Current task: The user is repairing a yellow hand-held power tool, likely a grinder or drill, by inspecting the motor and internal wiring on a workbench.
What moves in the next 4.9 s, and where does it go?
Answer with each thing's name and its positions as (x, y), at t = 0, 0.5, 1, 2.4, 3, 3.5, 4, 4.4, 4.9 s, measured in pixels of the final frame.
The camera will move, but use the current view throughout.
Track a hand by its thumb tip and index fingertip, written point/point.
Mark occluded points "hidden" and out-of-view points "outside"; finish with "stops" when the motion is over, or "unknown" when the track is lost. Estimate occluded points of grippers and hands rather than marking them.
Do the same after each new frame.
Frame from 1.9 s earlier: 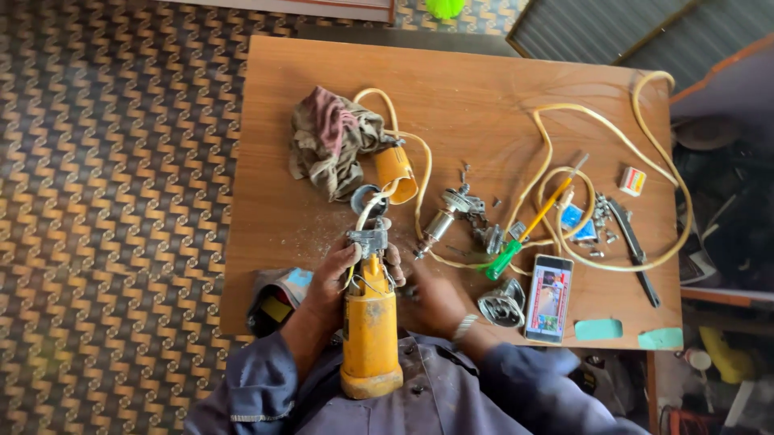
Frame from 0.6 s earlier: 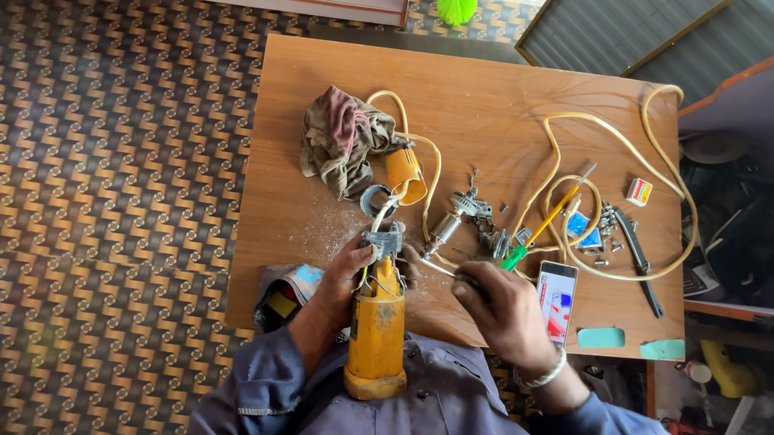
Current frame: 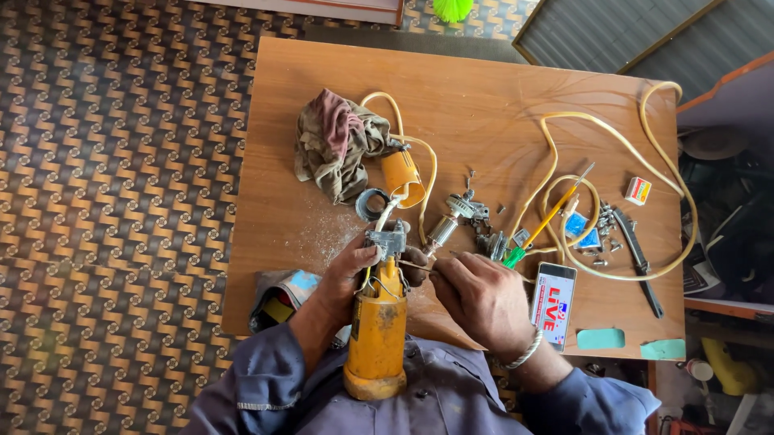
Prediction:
yellow grinder motor body: (379, 320) (382, 322) (379, 322) (397, 293) (404, 306) stops
small screwdriver with black and yellow handle: (438, 273) (436, 273) (447, 275) (442, 272) (426, 286) (434, 253) (460, 231) (434, 259) (434, 260)
left hand: (374, 248)/(401, 229) (377, 252)/(401, 229) (371, 249)/(403, 230) (385, 250)/(370, 237) (404, 265)/(403, 265) (406, 266)/(407, 265) (397, 253)/(401, 255) stops
right hand: (435, 279)/(443, 273) (431, 275)/(447, 282) (443, 282)/(454, 274) (424, 282)/(424, 280) (420, 295)/(424, 284) (423, 261)/(431, 253) (437, 239)/(438, 234) (416, 259)/(415, 259) (416, 262)/(415, 265)

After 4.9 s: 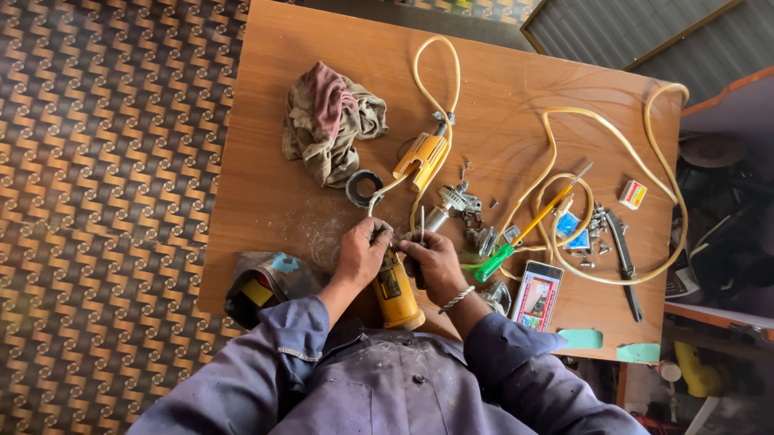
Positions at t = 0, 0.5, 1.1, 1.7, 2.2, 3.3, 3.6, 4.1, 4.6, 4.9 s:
small screwdriver with black and yellow handle: (421, 242) (419, 245) (421, 245) (425, 247) (419, 255) (426, 266) (422, 267) (430, 245) (423, 269) (431, 246)
left hand: (388, 231)/(388, 231) (393, 237)/(394, 236) (395, 240)/(398, 239) (398, 244)/(401, 244) (401, 249)/(405, 248) (392, 250)/(396, 245) (394, 253)/(396, 245) (396, 247)/(400, 242) (399, 252)/(398, 246) (399, 253)/(406, 249)
right hand: (402, 242)/(401, 246) (403, 244)/(400, 247) (402, 245)/(401, 246) (416, 249)/(404, 236) (422, 254)/(404, 238) (426, 261)/(408, 240) (412, 259)/(412, 248) (417, 253)/(414, 238) (419, 260)/(418, 253) (415, 256)/(416, 260)

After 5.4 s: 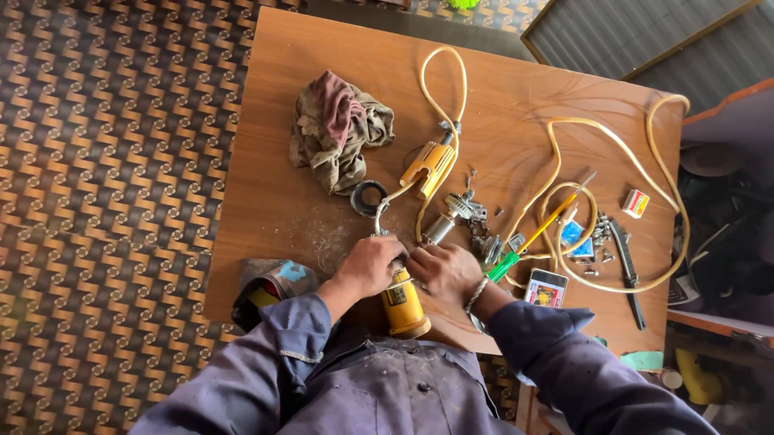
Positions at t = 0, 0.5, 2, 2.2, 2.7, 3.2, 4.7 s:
yellow grinder motor body: (402, 297) (403, 295) (403, 292) (404, 293) (408, 295) (398, 289) (393, 278)
small screwdriver with black and yellow handle: (420, 278) (430, 273) (434, 255) (426, 269) (441, 258) (456, 283) hidden
left hand: (397, 263)/(399, 256) (402, 261)/(403, 257) (398, 254)/(406, 249) (401, 257)/(403, 251) (404, 258)/(404, 252) (401, 246)/(392, 246) (387, 232)/(383, 235)
right hand: (418, 275)/(414, 263) (421, 272)/(423, 256) (421, 255)/(422, 255) (418, 268)/(413, 249) (418, 261)/(416, 266) (445, 299)/(456, 271) (400, 246)/(406, 244)

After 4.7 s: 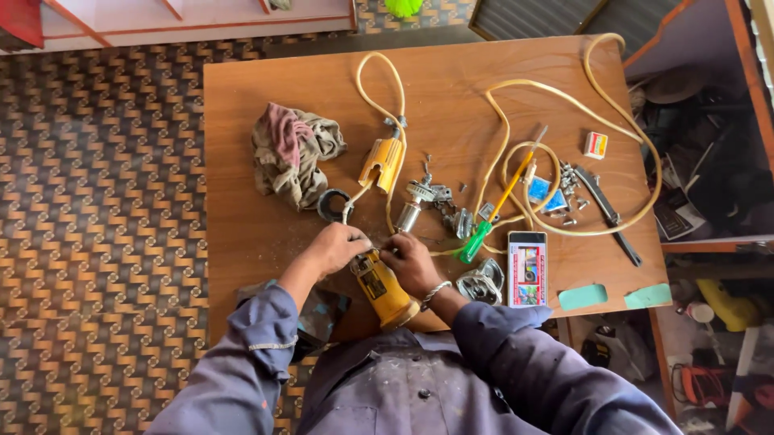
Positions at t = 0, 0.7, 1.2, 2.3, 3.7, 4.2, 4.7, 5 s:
yellow grinder motor body: (381, 286) (380, 283) (388, 285) (363, 295) stops
left hand: (368, 244)/(365, 248) (366, 241)/(367, 242) (386, 241)/(376, 223) (313, 427)/(377, 394) (280, 389)/(281, 380) unknown
right hand: (381, 254)/(387, 250) (401, 263)/(404, 257) (475, 268)/(463, 276) (430, 380)/(436, 372) (456, 365)/(466, 359) (417, 261)/(413, 253) (430, 281)/(424, 282) (431, 316)/(425, 319)

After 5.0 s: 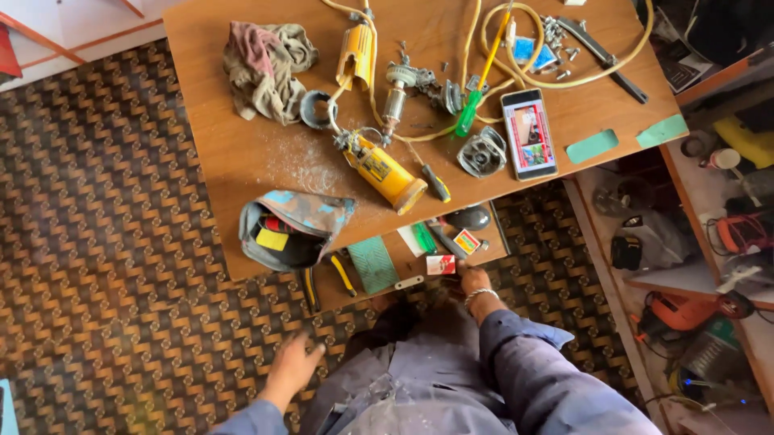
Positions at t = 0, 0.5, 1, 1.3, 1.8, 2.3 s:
left hand: (321, 348)/(308, 331) (335, 367)/(320, 351) (326, 345)/(306, 333) (320, 315)/(297, 308) (318, 318)/(293, 317) (321, 322)/(297, 318)
right hand: (459, 260)/(454, 266) (443, 267)/(442, 269) (449, 267)/(443, 268) (455, 270)/(448, 272) (456, 271)/(456, 282) (456, 273)/(449, 280)

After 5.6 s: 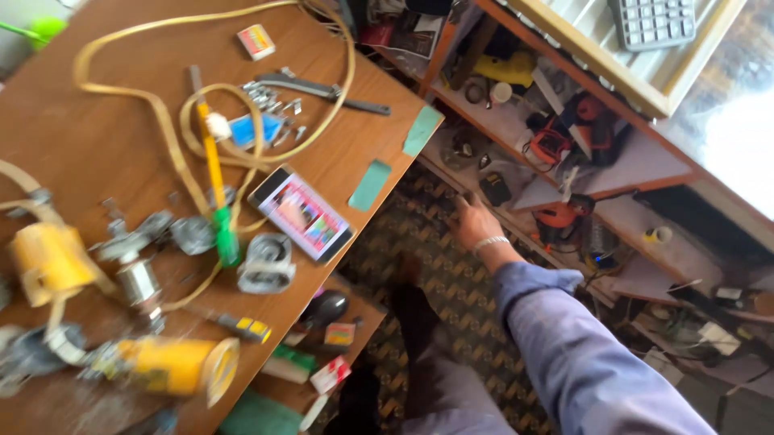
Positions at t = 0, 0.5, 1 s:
right hand: (453, 223)/(458, 207) (386, 175)/(386, 151) (401, 167)/(405, 156)

